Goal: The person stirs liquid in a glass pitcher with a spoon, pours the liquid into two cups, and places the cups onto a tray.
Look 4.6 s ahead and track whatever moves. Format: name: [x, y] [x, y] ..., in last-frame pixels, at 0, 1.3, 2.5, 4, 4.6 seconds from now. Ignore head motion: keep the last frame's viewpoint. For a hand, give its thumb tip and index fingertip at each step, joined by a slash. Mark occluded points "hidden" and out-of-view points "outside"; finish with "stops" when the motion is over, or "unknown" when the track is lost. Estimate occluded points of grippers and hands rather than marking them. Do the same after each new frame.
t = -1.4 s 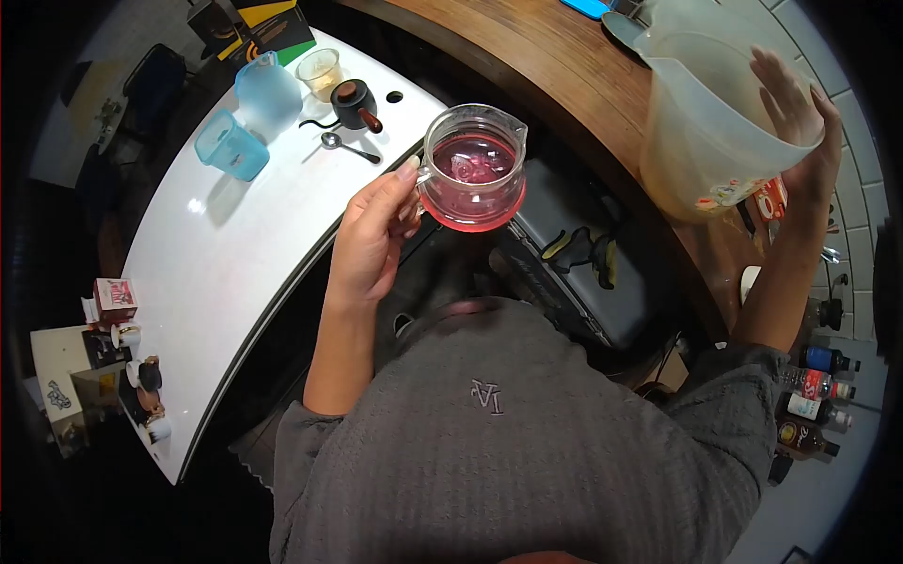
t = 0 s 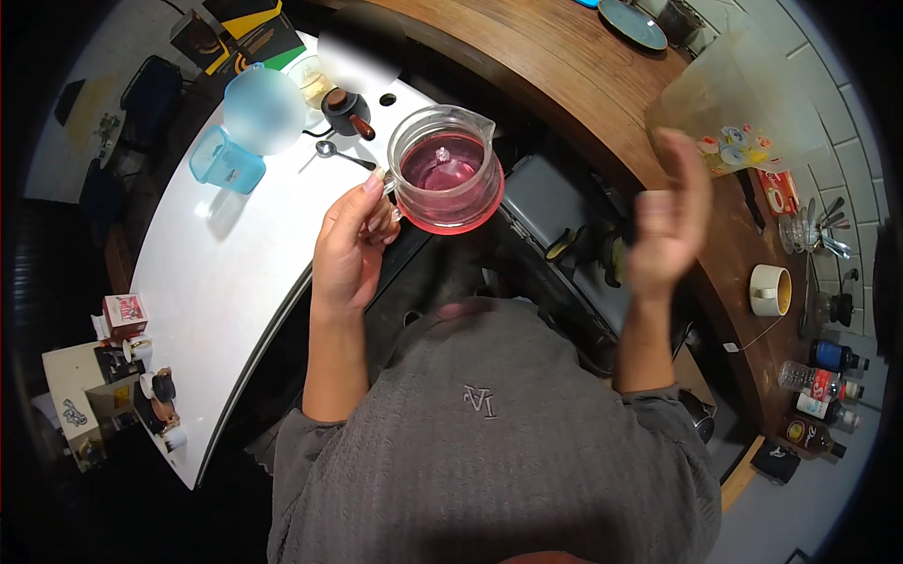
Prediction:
glass pitcher with handle: [444, 169] [229, 276] [275, 216] [268, 218] [268, 218]
metal spoon: [343, 155] [343, 155] [343, 155] [235, 203] [241, 214]
left hand: [365, 176]/[362, 225] [191, 308]/[202, 328] [251, 241]/[258, 257] [232, 255]/[246, 253] [228, 268]/[242, 268]
right hand: [650, 188]/[680, 137] [295, 249]/[295, 243] [349, 134]/[349, 141] [241, 200]/[233, 197] [242, 211]/[238, 208]

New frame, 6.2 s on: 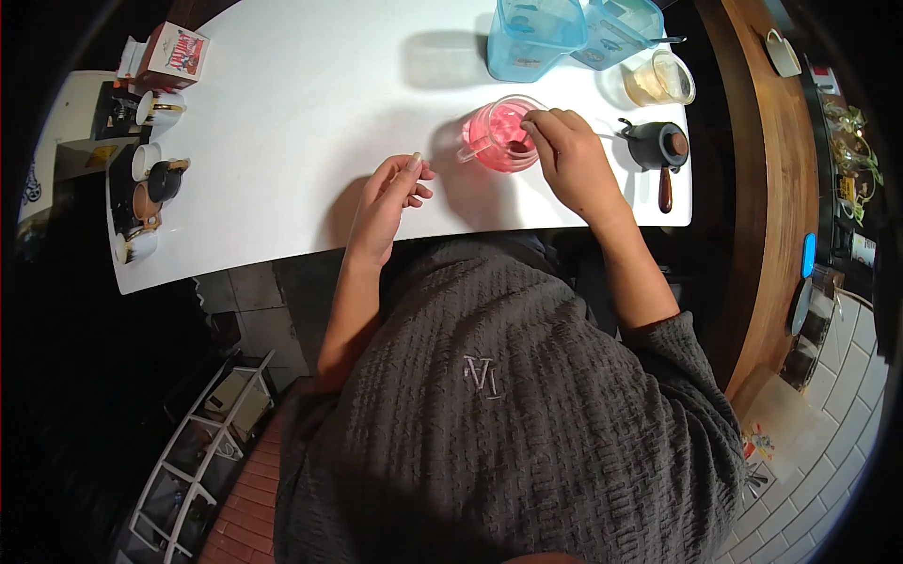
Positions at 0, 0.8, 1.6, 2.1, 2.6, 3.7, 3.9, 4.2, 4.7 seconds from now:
glass pitcher with handle: [504, 135] [504, 135] [504, 135] [509, 135] [516, 135] [535, 141] stops
metal spoon: [525, 138] [521, 136] [619, 175] [608, 166] stops
left hand: [413, 160]/[428, 167] [415, 160]/[430, 166] [472, 153]/[471, 155] [474, 153]/[470, 156] [485, 161]/[481, 164] [358, 148]/[365, 157] [359, 150]/[365, 158] [351, 155]/[357, 162] [341, 160]/[348, 165]
right hand: [535, 134]/[528, 121] [537, 145]/[529, 131] [641, 211]/[639, 203] [620, 202]/[624, 202] [615, 200]/[624, 196] [550, 181]/[536, 189] [563, 174]/[564, 165] [561, 154]/[567, 133] [570, 139]/[567, 109]

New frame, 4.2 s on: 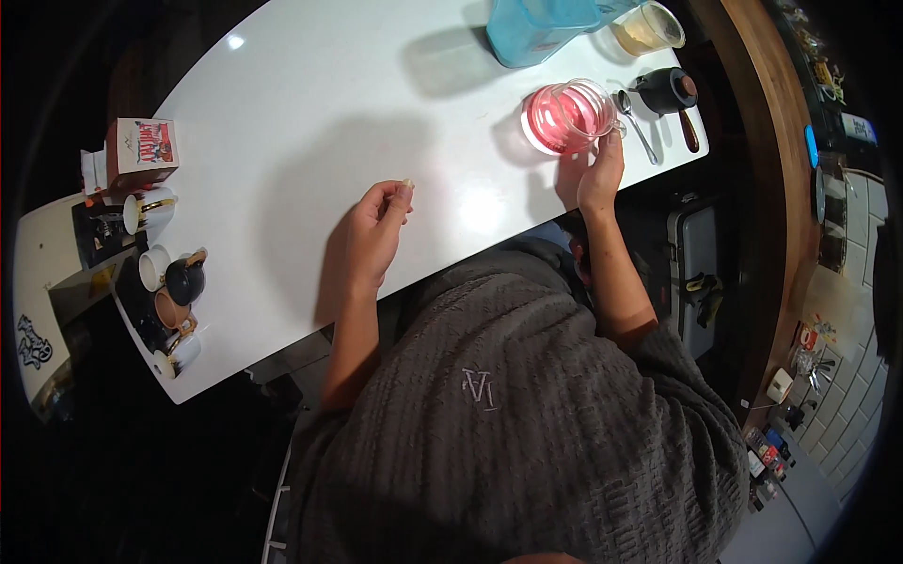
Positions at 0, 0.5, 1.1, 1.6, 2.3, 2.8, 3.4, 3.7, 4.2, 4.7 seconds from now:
glass pitcher with handle: [567, 117] [566, 115] [561, 122] [555, 157] [403, 214] [309, 266] [301, 285] [288, 288] [322, 288] [355, 223]
brown cup: [171, 307] [171, 307] [171, 307] [171, 307] [171, 307] [171, 307] [171, 307] [171, 307] [170, 308] [168, 327]
left hand: [408, 187]/[412, 192] [402, 196]/[406, 198] [452, 226]/[454, 220] [471, 298]/[472, 287] [326, 365]/[333, 352] [191, 354]/[191, 346] [186, 329]/[191, 330] [173, 334]/[187, 321] [177, 331]/[189, 316] [183, 357]/[193, 341]
right hand: [609, 130]/[601, 106] [606, 112]/[590, 82] [607, 112]/[580, 73] [605, 146]/[563, 103] [429, 207]/[374, 168] [295, 293]/[268, 243] [289, 312]/[263, 260] [280, 318]/[249, 265] [312, 308]/[287, 260] [354, 227]/[323, 186]

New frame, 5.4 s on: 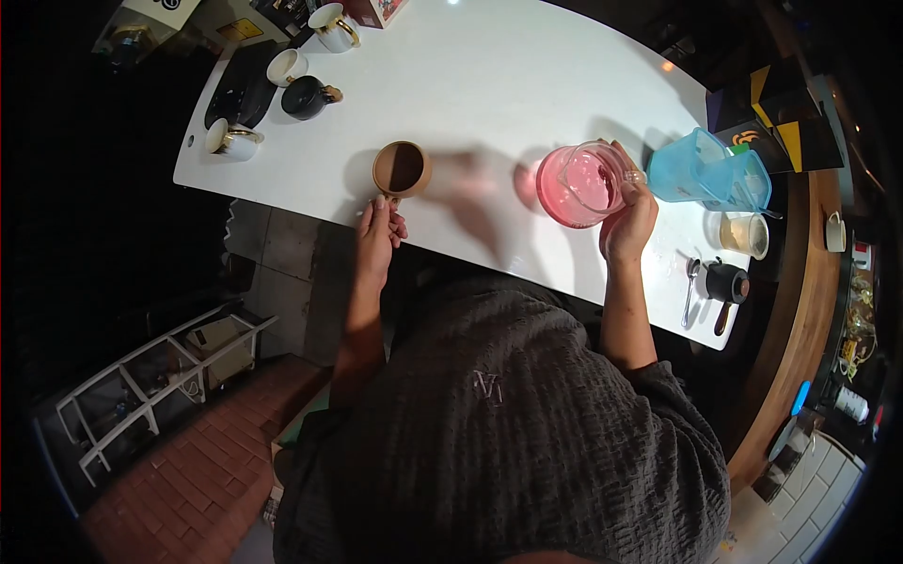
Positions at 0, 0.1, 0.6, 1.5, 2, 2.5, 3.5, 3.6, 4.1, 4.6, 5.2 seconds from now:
glass pitcher with handle: [581, 183] [583, 188] [600, 193] [564, 155] [475, 91] [417, 86] [415, 89] [416, 89] [411, 94] [417, 93] [425, 89]
brown cup: [401, 168] [403, 170] [406, 169] [415, 170] [409, 177] [414, 165] [434, 167] stops
left hand: [379, 198]/[395, 210] [382, 199]/[398, 211] [387, 197]/[404, 209] [382, 190]/[399, 208] [352, 190]/[369, 219] [345, 178]/[371, 211] [367, 175]/[392, 205] [369, 174]/[394, 207] [372, 182]/[389, 216] [368, 181]/[384, 218] [370, 175]/[389, 211]
right hand: [624, 184]/[611, 151] [628, 187]/[613, 153] [651, 198]/[632, 159] [625, 138]/[590, 106] [501, 50]/[475, 29] [436, 41]/[398, 18] [424, 56]/[396, 24] [427, 58]/[393, 26] [431, 58]/[390, 26] [426, 58]/[410, 28] [442, 50]/[420, 28]

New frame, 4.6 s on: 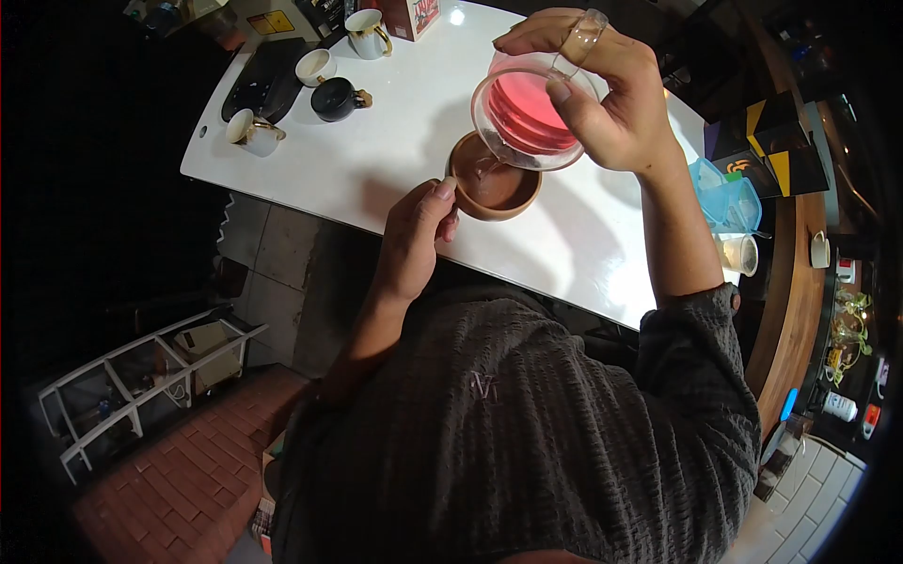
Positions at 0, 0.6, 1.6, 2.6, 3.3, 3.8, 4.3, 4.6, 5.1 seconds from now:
glass pitcher with handle: [531, 110] [537, 108] [540, 116] [528, 122] [528, 122] [535, 121] [541, 125] [543, 129] [540, 133]
brown cup: [494, 179] [503, 174] [511, 185] [493, 190] [483, 184] [490, 183] [495, 188] [501, 194] [499, 198]
left hand: [443, 182]/[449, 219] [445, 177]/[455, 213] [446, 182]/[460, 213] [439, 194]/[459, 203] [429, 191]/[451, 201] [435, 183]/[453, 213] [436, 186]/[456, 214] stops
right hand: [548, 84]/[529, 53] [561, 81]/[537, 56] [564, 91]/[546, 65] [548, 93]/[529, 68] [545, 97]/[529, 72] [551, 96]/[539, 73] [553, 99]/[546, 76] [556, 103]/[552, 81] [558, 108]/[550, 85]

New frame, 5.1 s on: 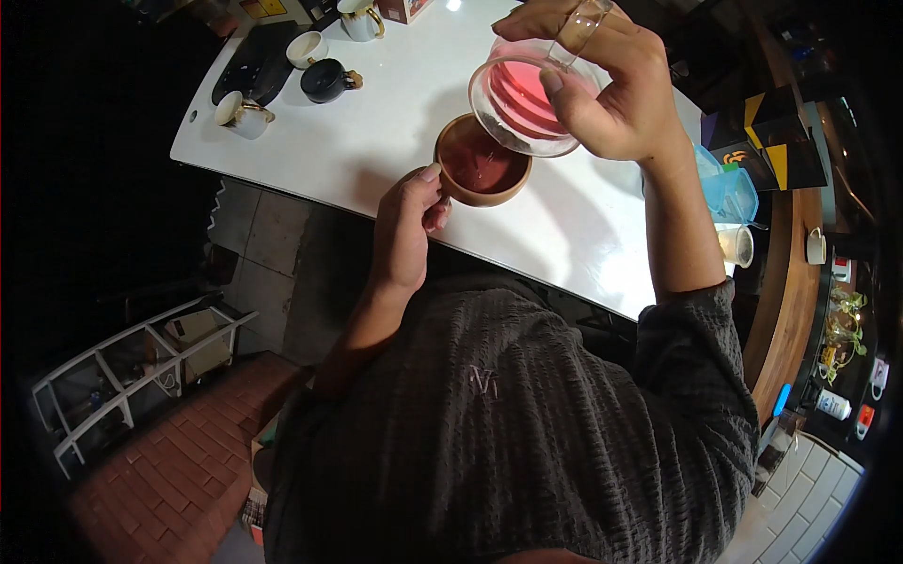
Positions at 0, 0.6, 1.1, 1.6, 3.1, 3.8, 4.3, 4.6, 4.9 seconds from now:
glass pitcher with handle: [528, 97] [499, 96] [480, 87] [519, 65] [624, 157] [612, 173] [618, 192] [620, 182] [618, 164]
brown cup: [483, 162] [471, 163] [458, 156] [455, 134] [439, 85] stops
small round white cup: [306, 51] [306, 51] [306, 51] [306, 51] [306, 51] [306, 51] [305, 39] [301, 12] [354, 48]
left hand: [424, 168]/[441, 195] [417, 174]/[434, 196] [407, 168]/[426, 190] [414, 160]/[436, 174] [416, 97]/[414, 116] [321, 55]/[310, 66] [302, 48]/[305, 58] [278, 40]/[287, 44] [297, 69]/[319, 74]
right hand: [546, 71]/[539, 50] [516, 70]/[508, 46] [496, 59]/[488, 35] [558, 44]/[525, 17] [673, 152]/[659, 130] [661, 173]/[648, 149] [666, 195]/[656, 167] [667, 181]/[651, 159] [665, 161]/[646, 139]

